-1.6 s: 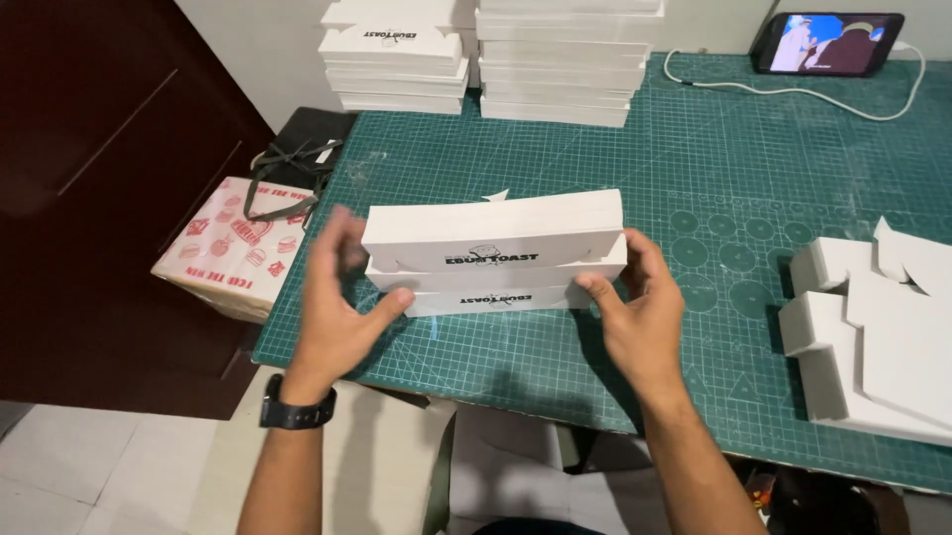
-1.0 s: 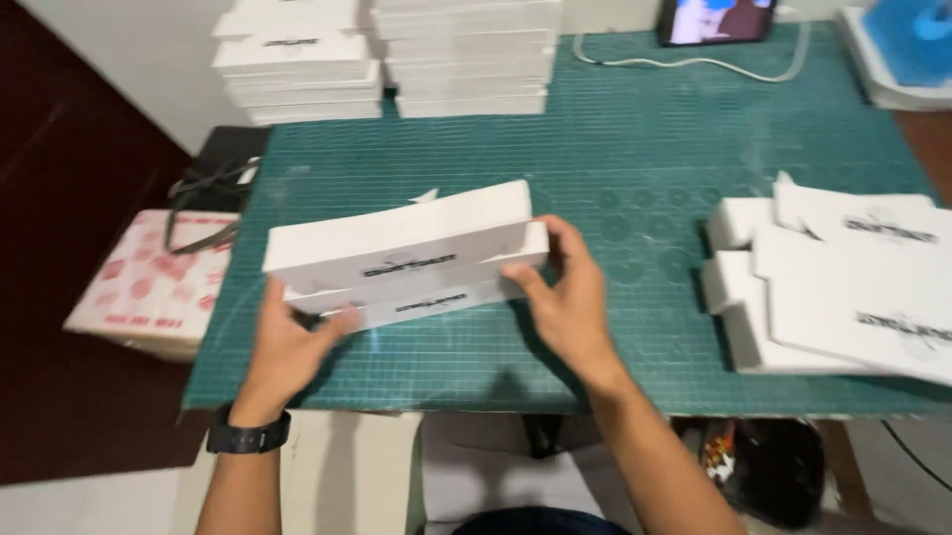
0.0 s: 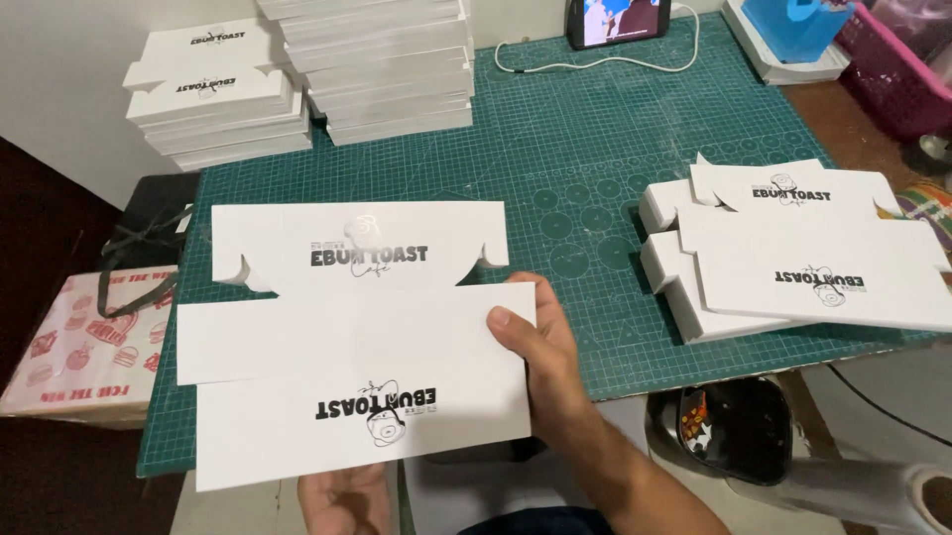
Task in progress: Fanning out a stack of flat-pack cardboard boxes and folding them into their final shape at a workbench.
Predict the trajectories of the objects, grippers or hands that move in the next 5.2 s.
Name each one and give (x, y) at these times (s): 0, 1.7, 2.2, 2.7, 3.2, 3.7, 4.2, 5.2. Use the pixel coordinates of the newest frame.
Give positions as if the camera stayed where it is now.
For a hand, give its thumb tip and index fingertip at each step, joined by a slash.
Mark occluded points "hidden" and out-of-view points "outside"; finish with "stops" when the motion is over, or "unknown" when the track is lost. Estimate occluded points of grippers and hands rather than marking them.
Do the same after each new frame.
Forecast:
stack of white flat-pack Ebun Toast boxes: (360, 339) (177, 50) (162, 37) (188, 48) (302, 39) stops
stack of white flat-pack Ebun Toast boxes: (803, 245) (803, 245) (803, 245) (803, 245) (803, 245) (779, 261) (757, 267) (771, 263)

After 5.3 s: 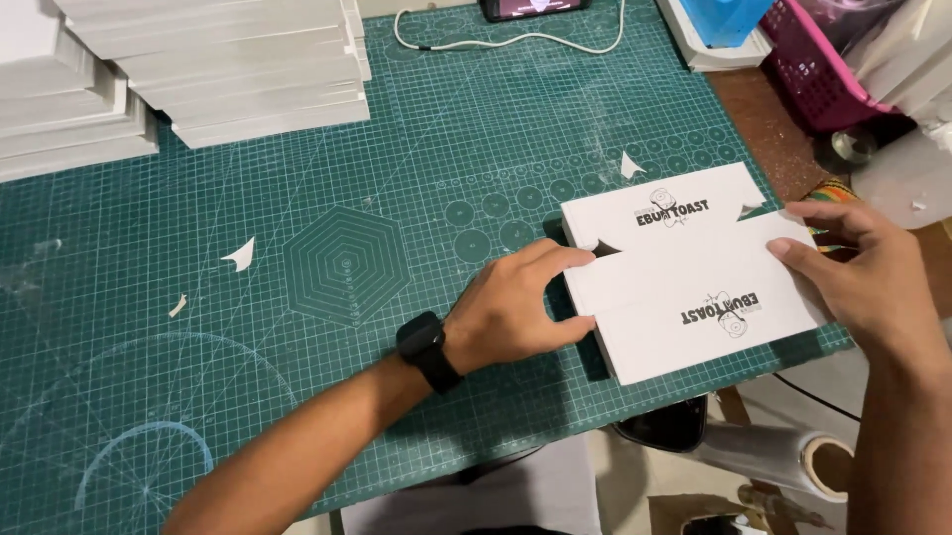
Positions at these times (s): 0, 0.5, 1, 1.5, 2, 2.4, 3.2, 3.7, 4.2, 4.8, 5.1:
stack of white flat-pack Ebun Toast boxes: (696, 272) (701, 272) (701, 269) (705, 267) (704, 267) (704, 266) (707, 264) (708, 265) (712, 264) (719, 260) (732, 260)
left hand: (590, 323)/(590, 255) (586, 317)/(595, 252) (584, 303)/(593, 271) (589, 313)/(596, 266) (598, 331)/(593, 257) (596, 329)/(594, 258) (595, 331)/(592, 258) (596, 331)/(592, 258) (596, 332)/(592, 259) (593, 331)/(590, 260) (589, 337)/(579, 262)
right hand: (773, 243)/(788, 216) (773, 238)/(805, 207) (758, 225)/(793, 218) (759, 216)/(799, 208) (757, 214)/(806, 206) (762, 211)/(813, 201) (767, 211)/(805, 208) (774, 200)/(795, 218) (785, 195)/(799, 209) (789, 212)/(793, 182) (845, 225)/(879, 156)

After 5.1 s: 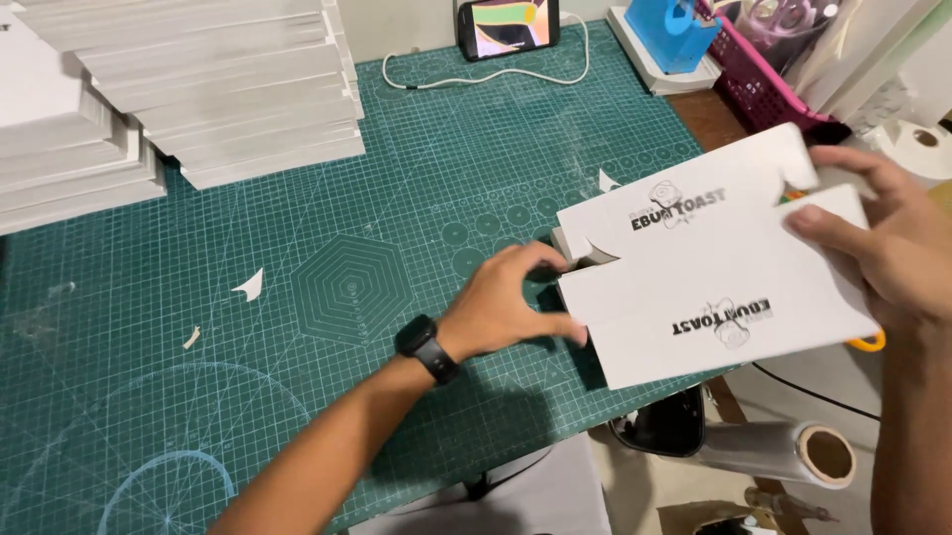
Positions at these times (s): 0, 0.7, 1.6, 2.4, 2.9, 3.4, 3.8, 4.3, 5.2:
stack of white flat-pack Ebun Toast boxes: (707, 260) (466, 374) (426, 384) (426, 378) (419, 384) (427, 427) outside outside outside
left hand: (583, 333)/(568, 268) (362, 446)/(311, 406) (328, 464)/(265, 409) (329, 468)/(266, 420) (245, 530)/(190, 387) (237, 441)/(281, 423) outside outside outside
right hand: (795, 217)/(816, 156) (572, 382)/(597, 292) (522, 381)/(534, 375) (522, 376)/(544, 380) (530, 364)/(550, 277) (547, 409)/(556, 316) outside outside outside

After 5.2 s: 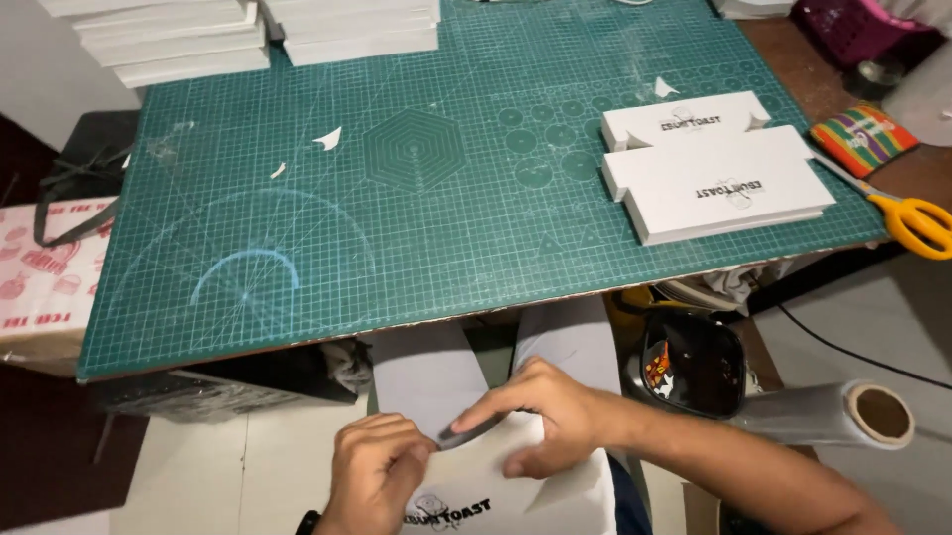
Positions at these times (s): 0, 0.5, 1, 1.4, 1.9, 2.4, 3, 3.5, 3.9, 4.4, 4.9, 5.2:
stack of white flat-pack Ebun Toast boxes: (491, 483) (477, 485) (483, 473) (476, 479) (467, 480) (476, 475) (487, 458) (484, 459) (482, 463) (480, 472) (472, 463) (453, 478)
left hand: (422, 437)/(424, 469) (404, 427)/(407, 457) (396, 423)/(405, 454) (398, 421)/(418, 442) (374, 422)/(380, 461) (392, 415)/(413, 437) (382, 424)/(413, 449) (377, 417)/(408, 439) (374, 422)/(404, 444) (450, 414)/(431, 445) (383, 424)/(411, 441) (355, 431)/(401, 460)
right hand: (498, 465)/(460, 428) (490, 475)/(480, 443) (505, 433)/(480, 409) (481, 443)/(481, 423) (482, 449)/(489, 432) (485, 462)/(479, 429) (484, 458)/(486, 439) (478, 452)/(487, 437) (476, 458)/(477, 437) (460, 466)/(461, 431) (496, 449)/(476, 402) (541, 463)/(476, 414)

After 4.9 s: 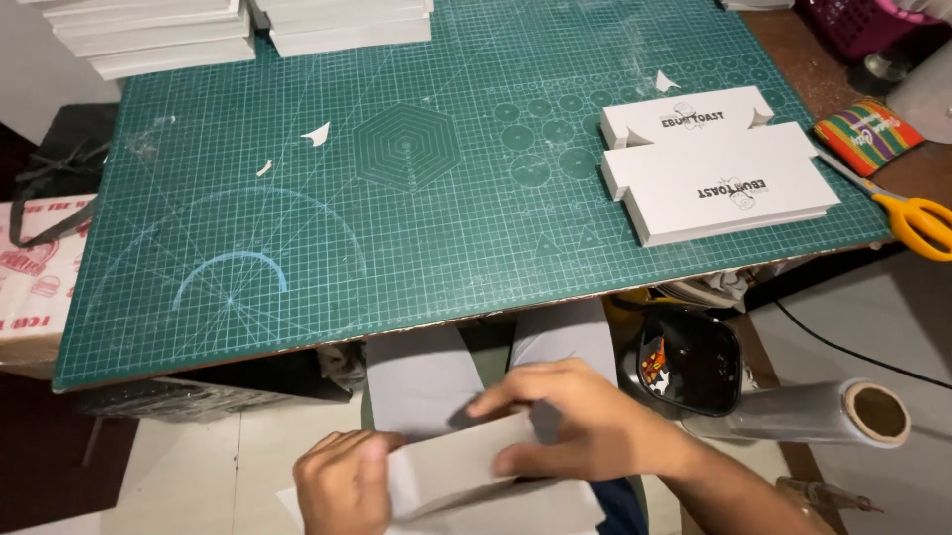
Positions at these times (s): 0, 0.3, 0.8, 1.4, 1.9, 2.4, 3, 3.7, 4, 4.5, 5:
stack of white flat-pack Ebun Toast boxes: (469, 483) (448, 501) (449, 524) outside outside outside outside outside stops
left hand: (375, 443)/(405, 456) (345, 452)/(394, 478) (345, 474)/(396, 501) (354, 467)/(403, 470) (334, 483)/(391, 490) (337, 481)/(391, 491) (344, 477)/(392, 490) (355, 468)/(397, 486) (356, 469)/(400, 486) stops
right hand: (494, 471)/(472, 420) (541, 489)/(472, 432) outside/(475, 485) (544, 530)/(475, 459) outside/(464, 480) (512, 489)/(489, 470) (521, 530)/(509, 472) (529, 532)/(518, 469) (527, 524)/(518, 467) (528, 487)/(510, 464) (526, 526)/(525, 471)

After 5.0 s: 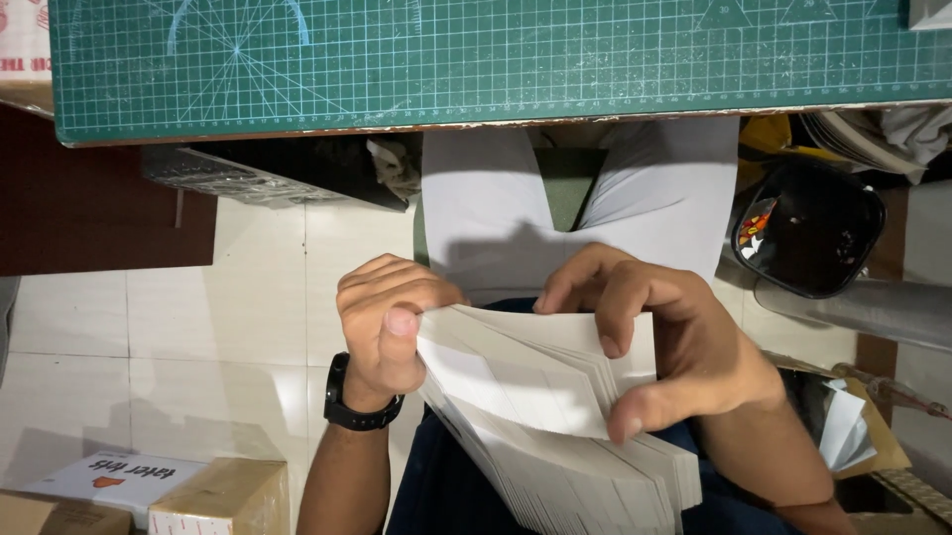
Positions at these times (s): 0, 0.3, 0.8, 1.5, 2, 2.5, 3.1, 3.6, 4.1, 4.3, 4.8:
stack of white flat-pack Ebun Toast boxes: (543, 419) (542, 418) (548, 414) (554, 413) (556, 415) (559, 416) stops
left hand: (403, 307)/(455, 323) (401, 306)/(456, 321) (409, 299)/(460, 318) (420, 299)/(467, 315) (420, 300)/(468, 318) (425, 304)/(473, 315) (425, 304)/(474, 314) (429, 312)/(484, 309) (427, 309)/(488, 303) stops
right hand: (610, 424)/(620, 355) (614, 381)/(604, 339) (611, 416)/(620, 344) (622, 415)/(620, 349) (617, 407)/(624, 345) (623, 424)/(621, 351) (616, 412)/(626, 343) (636, 394)/(619, 341) (615, 406)/(625, 333) (616, 404)/(624, 332) (624, 369)/(626, 318)

